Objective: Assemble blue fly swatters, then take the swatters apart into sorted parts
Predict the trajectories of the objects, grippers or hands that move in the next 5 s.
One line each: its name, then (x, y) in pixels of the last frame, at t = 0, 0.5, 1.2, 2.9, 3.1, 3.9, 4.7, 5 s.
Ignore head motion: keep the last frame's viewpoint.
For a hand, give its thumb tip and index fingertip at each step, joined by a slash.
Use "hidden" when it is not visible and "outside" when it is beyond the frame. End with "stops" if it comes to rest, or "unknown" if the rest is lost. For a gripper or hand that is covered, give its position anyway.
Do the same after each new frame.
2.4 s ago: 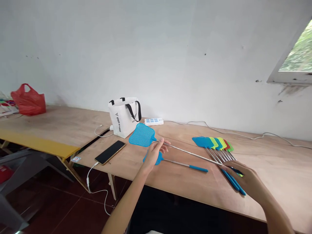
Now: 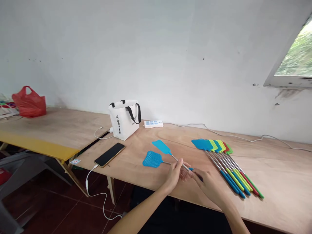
blue telescopic fly swatter: (177, 160) (178, 161) (177, 157) (164, 162) (163, 164) (175, 160) stops
left hand: (182, 157)/(191, 168) (181, 158)/(189, 169) (165, 145)/(169, 152) (155, 150)/(157, 158) (152, 151)/(157, 159) (178, 157)/(184, 165) (177, 157)/(181, 173) (178, 157)/(182, 168)
right hand: (191, 172)/(191, 179) (195, 173)/(201, 183) (207, 172)/(206, 181) unknown

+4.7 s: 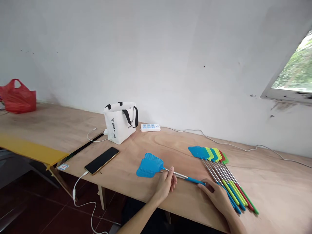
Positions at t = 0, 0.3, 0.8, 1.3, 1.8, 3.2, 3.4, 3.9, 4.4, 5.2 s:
left hand: (174, 167)/(177, 184) (174, 167)/(177, 178) (177, 171)/(180, 177) (179, 174)/(183, 182) (182, 180)/(184, 186) (183, 182)/(183, 189) (181, 181)/(182, 188) (182, 182)/(183, 188) stops
right hand: (199, 184)/(200, 186) (202, 182)/(200, 180) (200, 183)/(199, 180) (200, 183)/(200, 181) (200, 184)/(198, 183) (193, 183)/(192, 185) (183, 186)/(181, 189) (184, 185)/(187, 194) (184, 186)/(182, 190) (185, 186)/(183, 190)

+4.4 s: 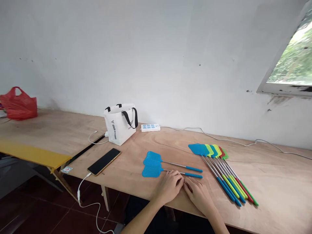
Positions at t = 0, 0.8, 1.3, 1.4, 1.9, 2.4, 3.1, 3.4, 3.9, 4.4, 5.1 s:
blue telescopic fly swatter: (172, 164) (172, 164) (172, 164) (172, 164) (172, 161) (172, 162) (201, 160) (202, 159) (204, 160) (203, 162) (205, 163)
blue telescopic fly swatter: (170, 172) (170, 172) (170, 171) (170, 171) (171, 168) (171, 168) (197, 163) (197, 162) (198, 163) (197, 164) (203, 164)
right hand: (185, 182)/(183, 186) (186, 182)/(184, 186) (187, 179)/(187, 172) (186, 179)/(187, 172) (188, 183)/(183, 174) (192, 180)/(186, 174) (208, 178)/(203, 172) (207, 179)/(204, 171) (210, 176)/(211, 179) (206, 176)/(207, 172) (210, 178)/(206, 170)

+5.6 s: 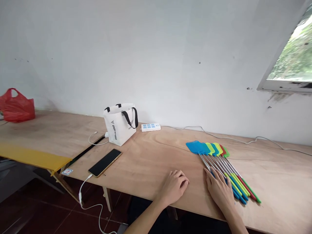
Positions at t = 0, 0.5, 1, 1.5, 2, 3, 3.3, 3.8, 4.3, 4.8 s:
right hand: (209, 176)/(206, 169) (215, 178)/(212, 170) (218, 177)/(224, 169) (219, 178)/(226, 170) (223, 176)/(227, 170) (218, 174)/(224, 168) stops

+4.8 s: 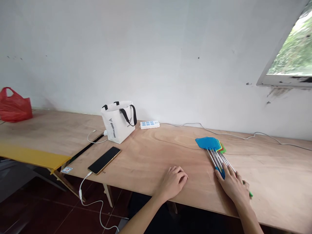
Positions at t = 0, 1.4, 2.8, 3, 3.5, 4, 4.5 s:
blue telescopic fly swatter: hidden hidden hidden hidden hidden (203, 161) (194, 159)
blue telescopic fly swatter: hidden hidden hidden hidden hidden (202, 162) (192, 160)
right hand: (217, 171)/(223, 164) (217, 171)/(223, 165) (211, 171)/(214, 163) (211, 172)/(213, 163) (210, 171)/(212, 165) (209, 171)/(215, 176) (196, 174)/(197, 168)

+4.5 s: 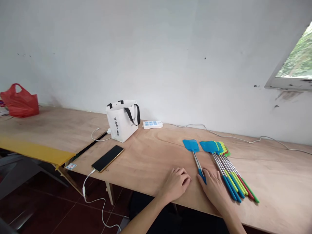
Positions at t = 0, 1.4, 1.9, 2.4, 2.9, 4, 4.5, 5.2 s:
blue telescopic fly swatter: (197, 161) (185, 168) (186, 167) (184, 164) (184, 165) (204, 190) (206, 186) (204, 183)
blue telescopic fly swatter: (196, 162) (185, 170) (185, 169) (183, 166) (182, 166) (203, 192) (204, 187) (203, 185)
left hand: (190, 180)/(191, 182) (190, 180)/(190, 183) (189, 178)/(191, 180) (181, 161)/(181, 165) (181, 159)/(181, 160) (181, 162)/(174, 170) (183, 178)/(186, 179) (170, 162)/(195, 176)
right hand: (200, 176)/(200, 171) (195, 175)/(197, 177) (194, 174)/(197, 177) (193, 173)/(195, 176) (191, 178)/(187, 175) (194, 186)/(194, 193) (197, 184)/(197, 189) (197, 184)/(199, 190)

